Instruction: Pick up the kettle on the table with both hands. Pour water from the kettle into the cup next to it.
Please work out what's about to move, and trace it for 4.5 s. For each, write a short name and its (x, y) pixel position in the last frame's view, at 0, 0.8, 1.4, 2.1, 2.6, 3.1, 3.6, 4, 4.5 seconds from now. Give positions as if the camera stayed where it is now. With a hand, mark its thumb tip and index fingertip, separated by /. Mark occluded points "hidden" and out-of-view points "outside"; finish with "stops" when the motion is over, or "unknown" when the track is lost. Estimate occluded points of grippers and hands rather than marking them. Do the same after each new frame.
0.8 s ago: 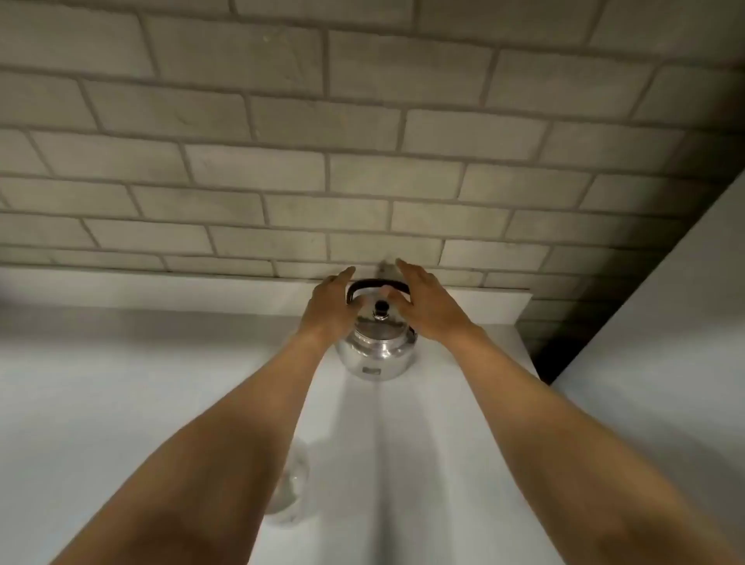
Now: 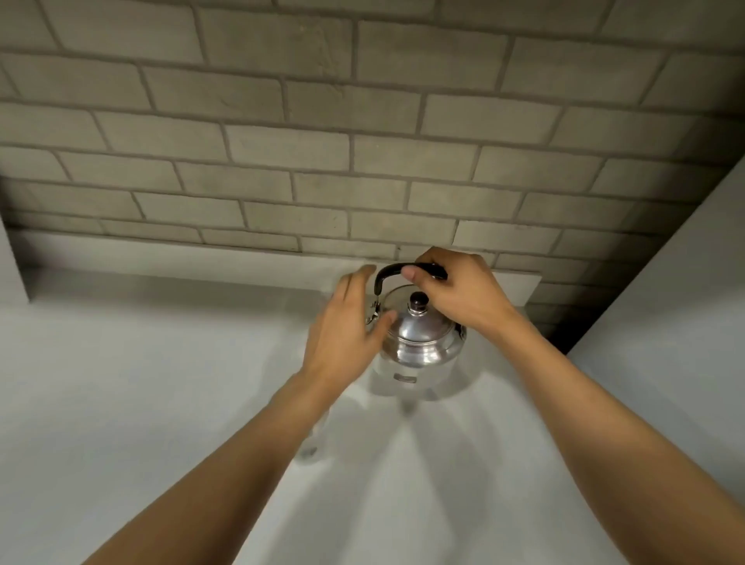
silver kettle with black handle: (416, 338) (426, 433) (435, 415) (445, 407) (442, 397) (440, 396) stops
left hand: (394, 311)/(375, 268) (415, 447)/(391, 382) (407, 421)/(378, 366) (413, 409)/(388, 355) (411, 400)/(385, 349) (410, 401)/(384, 351) (403, 403)/(381, 352) stops
right hand: (407, 265)/(415, 276) (375, 352)/(378, 346) (327, 354)/(328, 348) (320, 344)/(320, 338) (310, 337)/(312, 331) (309, 340)/(315, 334) (303, 345)/(308, 338) stops

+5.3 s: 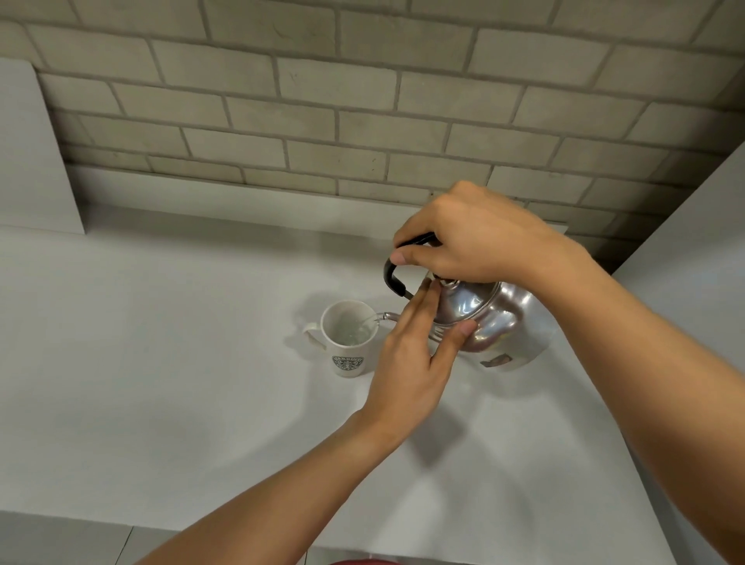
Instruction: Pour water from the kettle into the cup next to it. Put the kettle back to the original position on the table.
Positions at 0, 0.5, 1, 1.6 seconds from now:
silver kettle with black handle: (489, 315) (474, 324) (477, 321) (436, 248)
left hand: (466, 316)/(440, 272) (447, 320)/(432, 313) (445, 257)/(450, 247) (411, 202)/(416, 198)
right hand: (390, 249)/(387, 249) (454, 247)/(449, 233) (483, 248)/(480, 227) (478, 216)/(468, 220)

